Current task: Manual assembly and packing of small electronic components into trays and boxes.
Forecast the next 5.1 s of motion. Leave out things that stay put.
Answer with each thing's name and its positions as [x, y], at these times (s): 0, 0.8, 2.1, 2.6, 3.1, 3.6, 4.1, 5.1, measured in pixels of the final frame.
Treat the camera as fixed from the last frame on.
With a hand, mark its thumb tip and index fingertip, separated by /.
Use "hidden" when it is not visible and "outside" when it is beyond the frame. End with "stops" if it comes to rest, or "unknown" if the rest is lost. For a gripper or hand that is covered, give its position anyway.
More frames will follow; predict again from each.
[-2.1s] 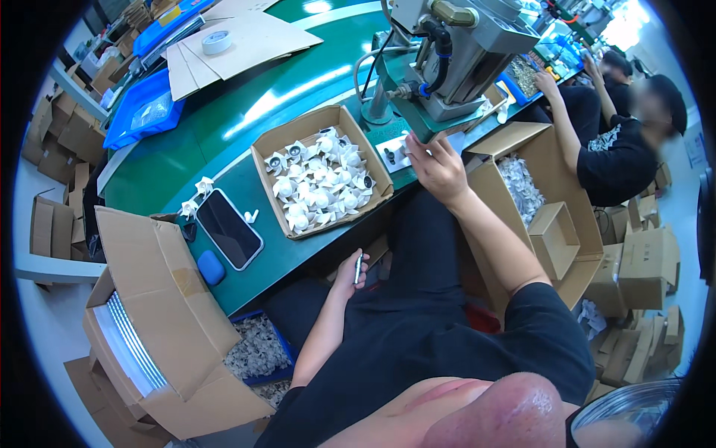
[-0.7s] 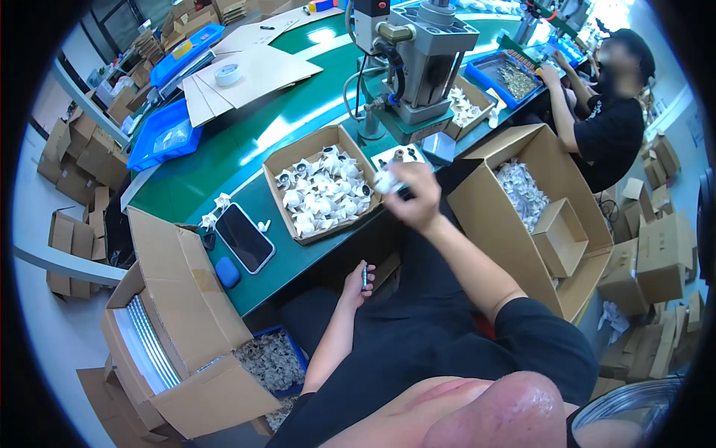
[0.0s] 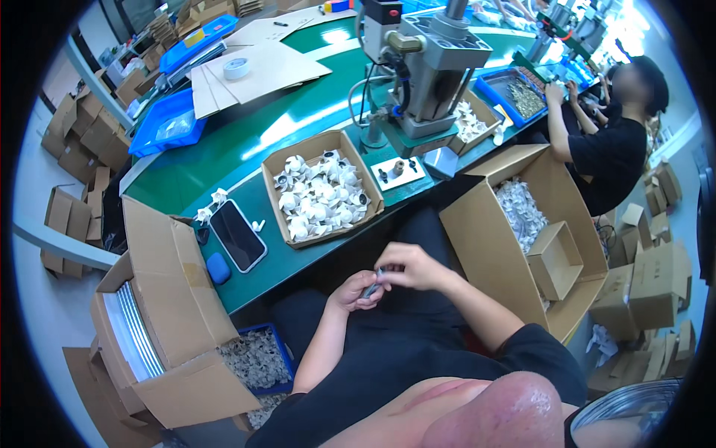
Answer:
small metal ring: [379, 273] [399, 167] [405, 163] [405, 163] [405, 163] hidden hidden hidden
white plastic impeller: hidden hidden hidden hidden [431, 161] [409, 165] stops
left hand: [373, 274]/[385, 290] [370, 268]/[378, 278] stops
right hand: [386, 272]/[384, 263] [411, 169]/[416, 161] [455, 131]/[458, 127] [459, 118]/[461, 109] [414, 165]/[415, 157] [409, 172]/[411, 165] [427, 153]/[427, 144] [405, 177]/[411, 168]

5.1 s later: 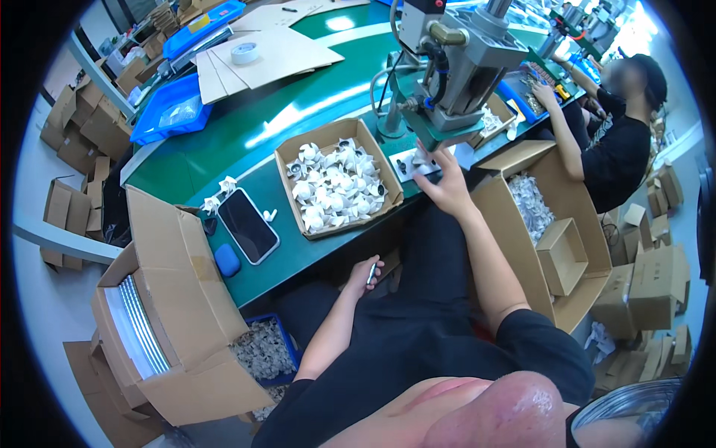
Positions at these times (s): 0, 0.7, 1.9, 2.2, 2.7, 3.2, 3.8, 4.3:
stack of metal rings: [370, 273] [371, 270] [385, 285] [382, 286] hidden hidden hidden hidden
white plastic impeller: hidden hidden hidden hidden hidden hidden [495, 124] [445, 163]
left hand: [377, 256]/[382, 266] [374, 255]/[383, 263] [396, 273]/[401, 279] [390, 269]/[394, 275] stops
right hand: [419, 168]/[425, 159] [370, 199]/[366, 175] [415, 162]/[422, 154] [423, 154]/[428, 145] [477, 118]/[472, 113] [479, 126]/[477, 121] [466, 128]/[465, 121] [431, 158]/[436, 151]

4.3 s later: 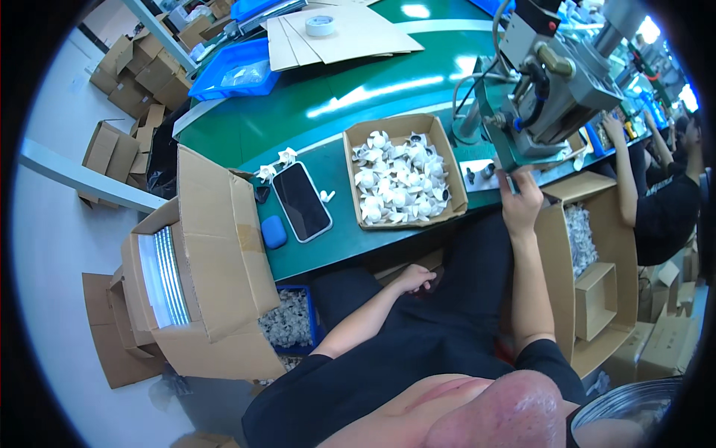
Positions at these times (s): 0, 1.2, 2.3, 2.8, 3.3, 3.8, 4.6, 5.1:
stack of metal rings: hidden hidden hidden [419, 284] [424, 281] [424, 276] [425, 273] [425, 270]
white plastic impeller: [511, 179] [493, 163] [429, 149] hidden hidden hidden hidden hidden
small metal ring: hidden hidden hidden [433, 278] [478, 175] [487, 165] stops
left hand: [435, 273]/[431, 281] [433, 278]/[429, 285] [434, 272]/[432, 279] [424, 272]/[430, 285] [435, 273]/[442, 280] [435, 267]/[441, 275] [435, 261]/[439, 269] [435, 260]/[440, 266]
right hand: [501, 174]/[507, 167] [529, 139]/[530, 134] [435, 198]/[443, 168] [431, 284]/[431, 274] [477, 181]/[485, 166] [484, 175]/[493, 175] [547, 143]/[542, 130] [552, 146]/[554, 141]

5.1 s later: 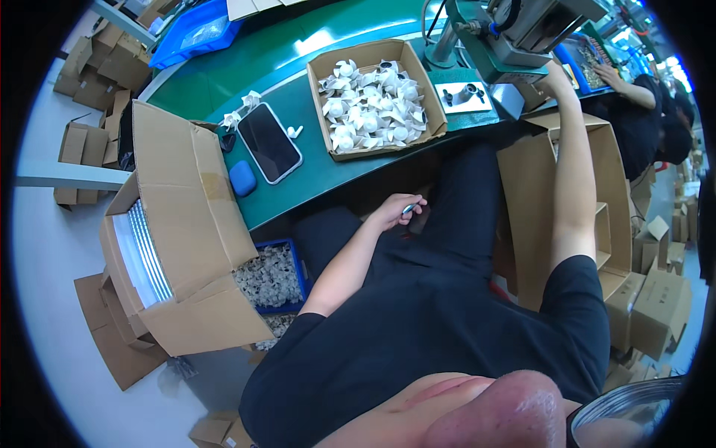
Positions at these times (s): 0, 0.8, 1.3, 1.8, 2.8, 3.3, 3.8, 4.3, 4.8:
small metal ring: hidden hidden hidden hidden hidden [425, 210] [478, 93] [471, 90] [471, 90]
left hand: [419, 197]/[425, 204] [413, 194]/[418, 201] [417, 196]/[422, 203] [419, 195]/[422, 203] [426, 194]/[431, 201] [418, 206]/[432, 217] [422, 210]/[432, 219] [411, 198]/[416, 207] [407, 192]/[413, 200]
right hand: [537, 82]/[539, 78] [473, 98]/[477, 81] [478, 107]/[473, 89] [510, 76]/[509, 71] [449, 114]/[449, 97] [425, 213]/[420, 201] [471, 96]/[482, 86] [546, 75]/[539, 60] [546, 92]/[546, 87]

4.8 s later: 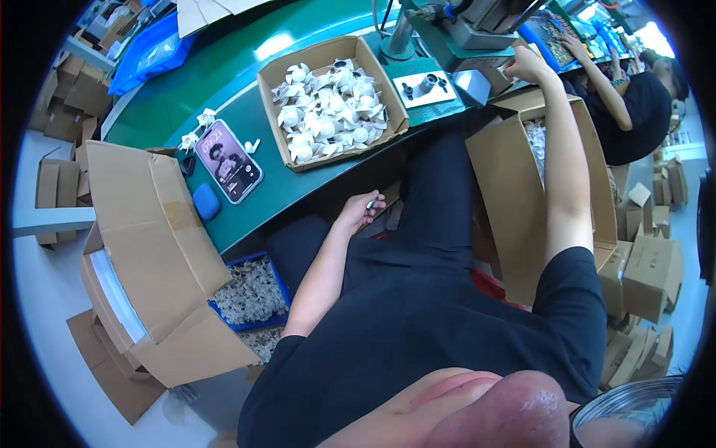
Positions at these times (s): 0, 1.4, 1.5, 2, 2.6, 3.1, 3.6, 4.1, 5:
stack of metal rings: [371, 204] [379, 200] [374, 200] [380, 203] [377, 203] [370, 207] [371, 200] [392, 200] hidden
small metal ring: hidden hidden hidden hidden hidden hidden hidden [400, 193] [426, 78]
left hand: [376, 191]/[383, 198] [383, 188]/[389, 196] [380, 189]/[386, 195] [384, 191]/[389, 197] [378, 192]/[383, 198] [374, 197]/[379, 197] [372, 190]/[378, 192] [388, 185]/[400, 168] [381, 218]/[385, 218]
right hand: [509, 71]/[508, 66] [432, 82]/[434, 71] [432, 85]/[434, 75] [441, 85]/[434, 75] [458, 52]/[456, 45] [423, 88]/[428, 72] [385, 119]/[399, 94] [405, 198]/[400, 180] [511, 58]/[510, 50]

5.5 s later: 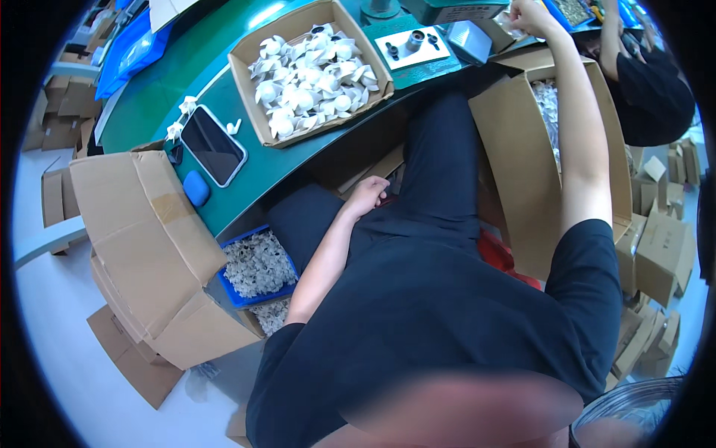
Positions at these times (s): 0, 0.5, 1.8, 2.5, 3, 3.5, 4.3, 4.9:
small metal ring: hidden hidden hidden hidden hidden hidden [389, 161] [417, 43]
left hand: [382, 185]/[388, 185] [384, 183]/[390, 185] [390, 184]/[393, 186] [390, 182]/[393, 185] [387, 181]/[390, 185] [386, 179]/[392, 183] [376, 151]/[391, 142] [374, 165]/[384, 166]
right hand: [513, 30]/[520, 26] [517, 22]/[519, 16] [432, 43]/[433, 34] [447, 49]/[439, 34] [458, 29]/[455, 16] [421, 59]/[436, 36] [390, 168]/[387, 157] [413, 48]/[420, 41]

